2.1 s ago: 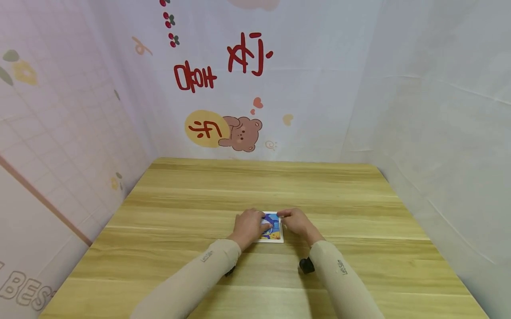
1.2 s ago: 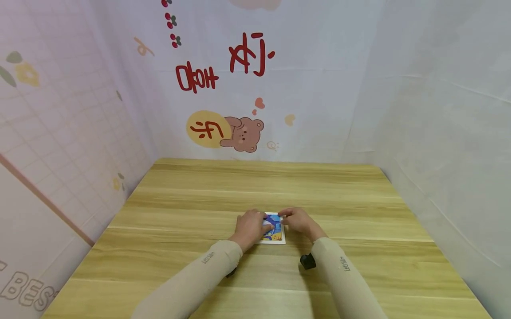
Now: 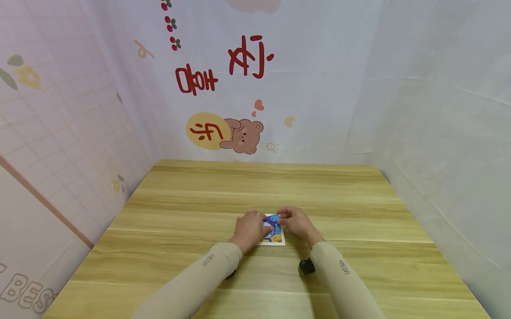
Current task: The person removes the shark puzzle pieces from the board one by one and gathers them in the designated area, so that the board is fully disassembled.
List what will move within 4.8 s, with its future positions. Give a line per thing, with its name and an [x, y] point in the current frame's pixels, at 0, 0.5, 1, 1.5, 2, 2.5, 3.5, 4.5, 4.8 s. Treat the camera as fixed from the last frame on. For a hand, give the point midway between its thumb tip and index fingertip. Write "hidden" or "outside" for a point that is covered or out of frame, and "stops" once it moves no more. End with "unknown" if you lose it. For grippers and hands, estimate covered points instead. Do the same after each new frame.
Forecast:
light blue corner puzzle piece: [275, 217] [276, 217] [276, 218] [280, 214] [294, 212] [301, 211] stops
right hand: [278, 220] [277, 220] [277, 220] [282, 216] [298, 212] stops

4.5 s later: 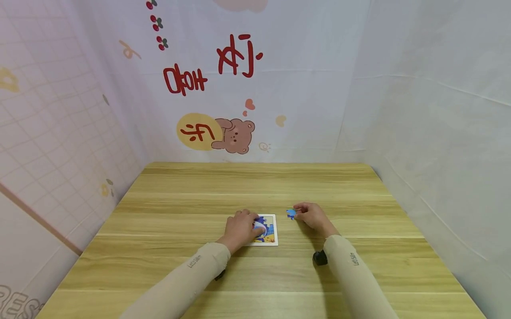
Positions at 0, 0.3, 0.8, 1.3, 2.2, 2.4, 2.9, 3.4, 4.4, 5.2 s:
right hand: [296, 214] [294, 212] [273, 214] [267, 221] [266, 223] [266, 223] [266, 223] [266, 224] [265, 222] [262, 219]

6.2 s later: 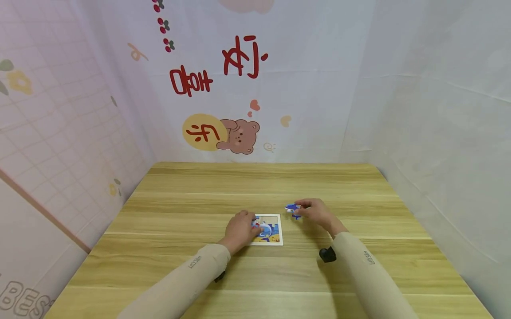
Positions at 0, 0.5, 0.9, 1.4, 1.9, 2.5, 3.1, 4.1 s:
dark blue and white puzzle piece: [292, 208] [307, 211] [312, 213] stops
right hand: [295, 209] [312, 212] [317, 213] [317, 215] [316, 216] [301, 207] [262, 219] [258, 224]

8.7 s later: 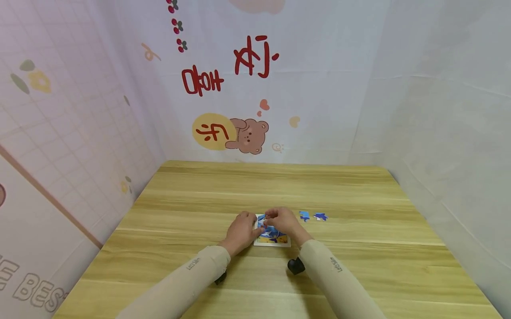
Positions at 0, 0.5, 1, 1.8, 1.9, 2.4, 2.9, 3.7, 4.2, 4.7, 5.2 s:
light blue and white puzzle piece: [262, 218] [261, 217] [268, 211] [332, 209] [337, 211] [341, 214] stops
left hand: [259, 228] [259, 228] [260, 227] [260, 228] [260, 228] [261, 227] [261, 226] [270, 227] [273, 231] stops
right hand: [265, 220] [263, 218] [270, 213] [335, 209] [340, 211] [345, 216] [345, 215] [294, 219] [285, 229] stops

